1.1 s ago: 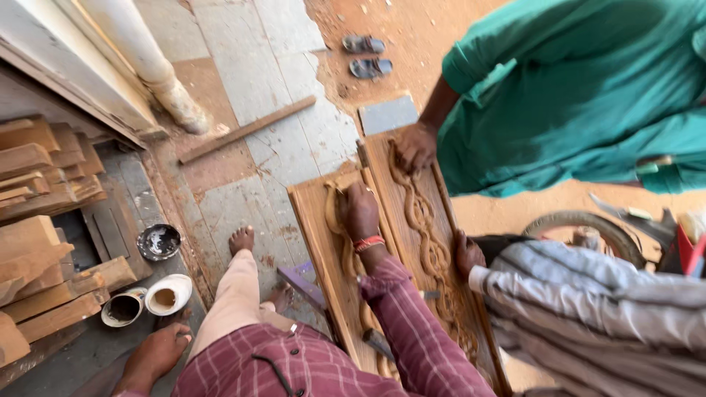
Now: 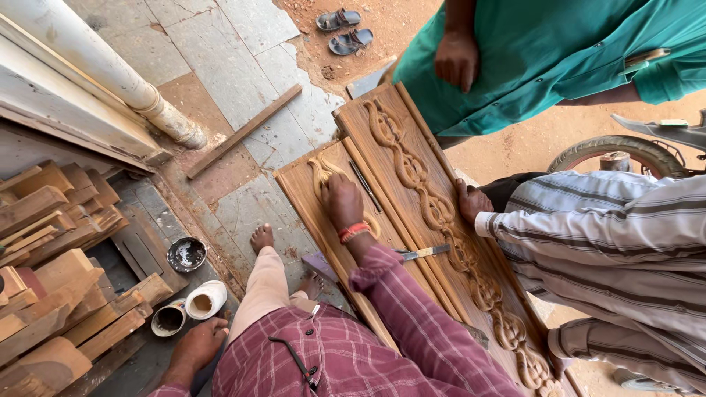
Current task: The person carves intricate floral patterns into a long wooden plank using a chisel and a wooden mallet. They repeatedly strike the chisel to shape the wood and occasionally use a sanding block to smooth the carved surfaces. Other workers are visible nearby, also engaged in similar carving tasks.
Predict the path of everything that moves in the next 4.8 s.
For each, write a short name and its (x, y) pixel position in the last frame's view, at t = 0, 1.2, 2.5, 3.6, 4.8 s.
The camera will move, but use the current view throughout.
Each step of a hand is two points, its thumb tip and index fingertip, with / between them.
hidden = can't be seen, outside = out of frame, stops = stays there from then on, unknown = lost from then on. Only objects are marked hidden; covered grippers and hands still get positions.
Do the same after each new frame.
small piece of sandpaper: (327, 184) (395, 222) (379, 264) (379, 254) (368, 168)
left hand: (225, 330)/(223, 323) (224, 299)/(222, 290) (236, 304)/(237, 296) (240, 306)/(238, 303) (241, 318)/(237, 317)
right hand: (324, 186)/(330, 186) (397, 221)/(393, 216) (380, 264)/(380, 264) (382, 249)/(387, 247) (362, 169)/(372, 169)

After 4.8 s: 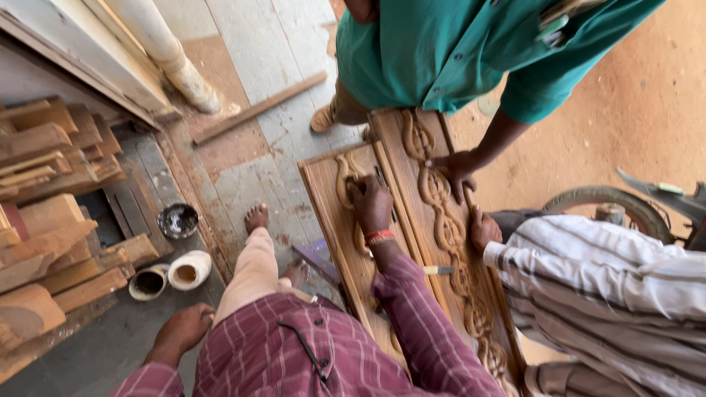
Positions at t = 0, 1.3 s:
small piece of sandpaper: (355, 184) (303, 305)
left hand: (211, 316)/(209, 312) (237, 302)/(238, 294)
right hand: (348, 185)/(359, 186) (301, 316)/(302, 306)

